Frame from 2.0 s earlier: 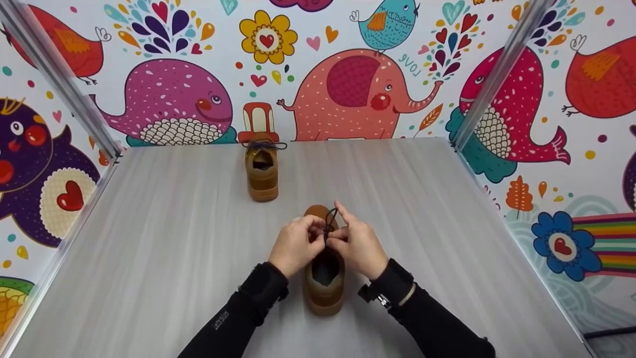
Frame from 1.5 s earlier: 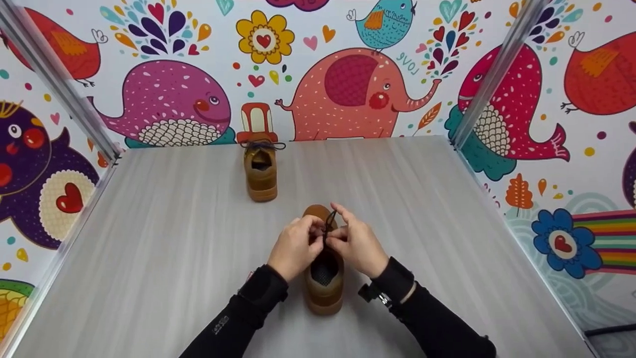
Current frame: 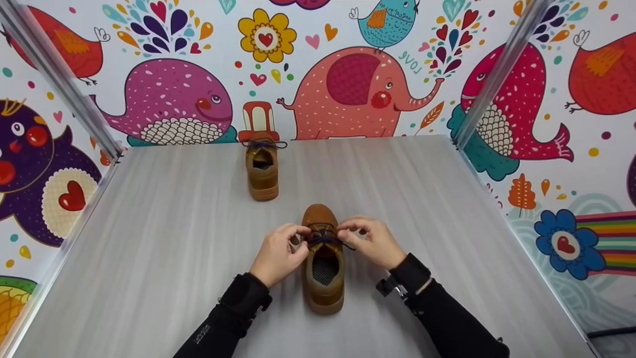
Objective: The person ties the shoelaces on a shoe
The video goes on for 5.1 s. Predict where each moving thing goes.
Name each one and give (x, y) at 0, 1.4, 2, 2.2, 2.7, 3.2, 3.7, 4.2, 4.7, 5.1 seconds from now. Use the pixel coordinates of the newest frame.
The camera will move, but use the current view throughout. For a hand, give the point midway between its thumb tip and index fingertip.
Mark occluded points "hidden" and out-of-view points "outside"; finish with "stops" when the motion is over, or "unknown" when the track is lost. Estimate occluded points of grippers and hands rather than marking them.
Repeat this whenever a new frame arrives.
left hand: (307, 243) (318, 238) (315, 243) (314, 244) (307, 246) (316, 252) (278, 253) (300, 242) (299, 246) (303, 246)
right hand: (338, 236) (345, 244) (345, 253) (346, 249) (362, 247) (349, 244) (338, 250) (344, 249) (351, 251) (355, 243)

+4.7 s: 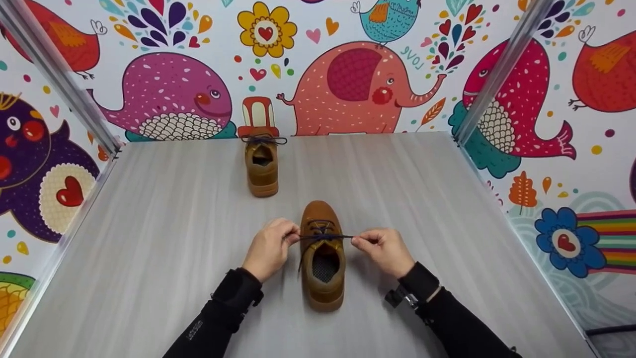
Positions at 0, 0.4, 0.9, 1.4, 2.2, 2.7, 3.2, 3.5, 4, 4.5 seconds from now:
left hand: (299, 243) (303, 243) (307, 241) (309, 240) (322, 237) (316, 238) (310, 238) (313, 239) (312, 239) (308, 244)
right hand: (351, 248) (355, 240) (334, 242) (336, 240) (347, 257) (351, 247) (358, 243) (342, 242) (347, 247) (351, 254)

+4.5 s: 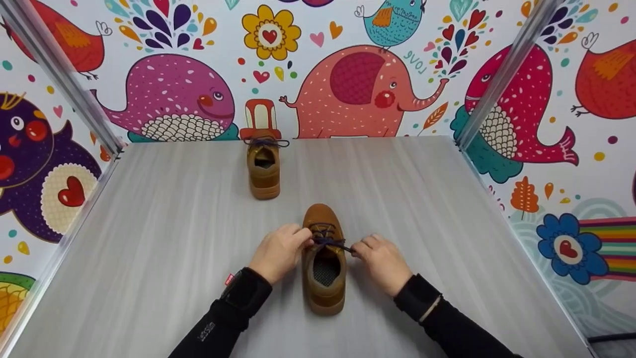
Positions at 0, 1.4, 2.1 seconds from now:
left hand: (309, 247) (293, 254) unknown
right hand: (353, 258) (320, 300) unknown

